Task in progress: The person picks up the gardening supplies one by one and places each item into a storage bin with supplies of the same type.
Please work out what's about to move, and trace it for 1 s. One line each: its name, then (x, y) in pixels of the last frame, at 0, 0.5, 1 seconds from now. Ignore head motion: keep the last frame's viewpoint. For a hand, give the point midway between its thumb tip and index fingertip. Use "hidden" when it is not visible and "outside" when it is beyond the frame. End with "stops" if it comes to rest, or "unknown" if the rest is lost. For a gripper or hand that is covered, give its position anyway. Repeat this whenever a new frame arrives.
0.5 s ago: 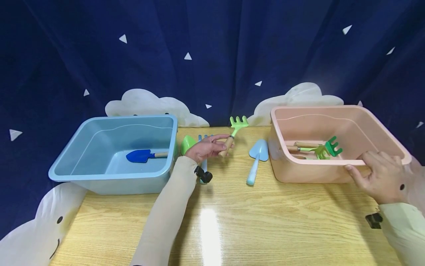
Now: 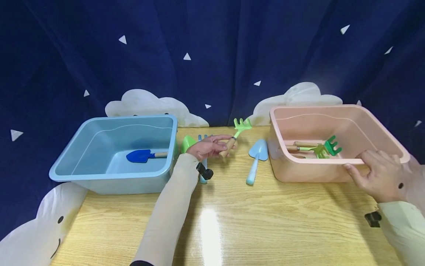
light green hand rake with wooden handle: (236, 135) (240, 127) (249, 117)
left hand: (232, 142) (234, 135) (244, 125)

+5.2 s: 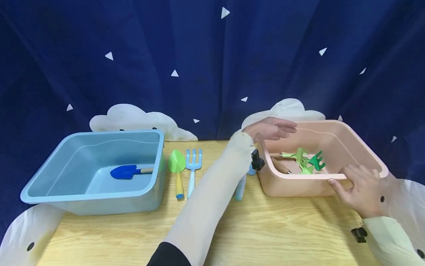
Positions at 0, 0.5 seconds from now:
left hand: (295, 131) (261, 133)

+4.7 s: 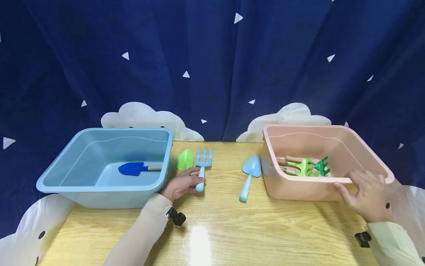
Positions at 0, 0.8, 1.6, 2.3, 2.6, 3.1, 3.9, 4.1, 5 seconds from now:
light blue garden fork: (203, 168) (211, 169) (219, 157) (224, 152) (229, 150) (229, 145) (241, 132) (244, 130) (264, 127)
left hand: (204, 173) (211, 174) (217, 164) (222, 157) (226, 155) (226, 152) (237, 139) (239, 137) (257, 134)

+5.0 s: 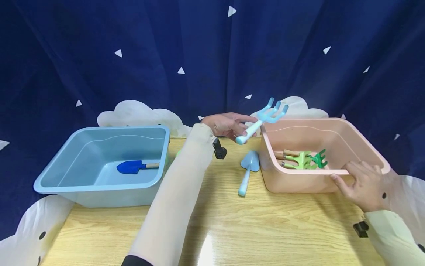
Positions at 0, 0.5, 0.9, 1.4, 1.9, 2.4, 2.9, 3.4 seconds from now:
light blue garden fork: (260, 122) (283, 123) (301, 127) (312, 136) (312, 136) (314, 136) (305, 163) (305, 163)
left hand: (253, 129) (275, 131) (292, 135) (302, 143) (300, 143) (301, 142) (290, 133) (272, 133)

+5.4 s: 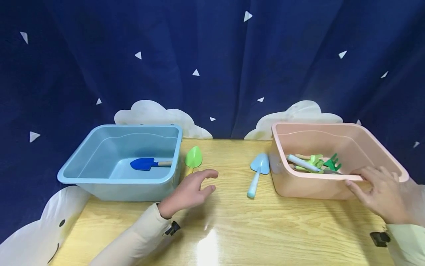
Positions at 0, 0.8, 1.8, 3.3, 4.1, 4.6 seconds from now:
left hand: (219, 180) (179, 174) (107, 179) (104, 179) (118, 181) (118, 181)
right hand: (348, 178) (324, 162) (274, 164) (229, 175) (234, 175) (252, 173)

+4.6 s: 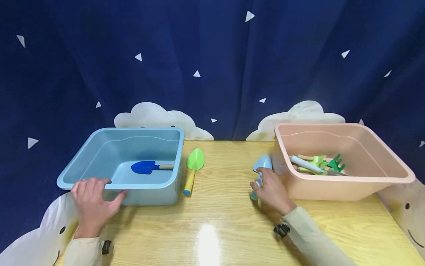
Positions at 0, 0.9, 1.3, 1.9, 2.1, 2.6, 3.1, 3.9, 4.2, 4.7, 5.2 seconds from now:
light blue trowel: (260, 175) (262, 177) (261, 175) (260, 175) (259, 175) (258, 176) (257, 178) (249, 173) (246, 172) (241, 169) (227, 161)
right hand: (256, 175) (257, 184) (257, 181) (258, 178) (257, 179) (257, 181) (257, 183) (249, 180) (247, 179) (243, 176) (232, 168)

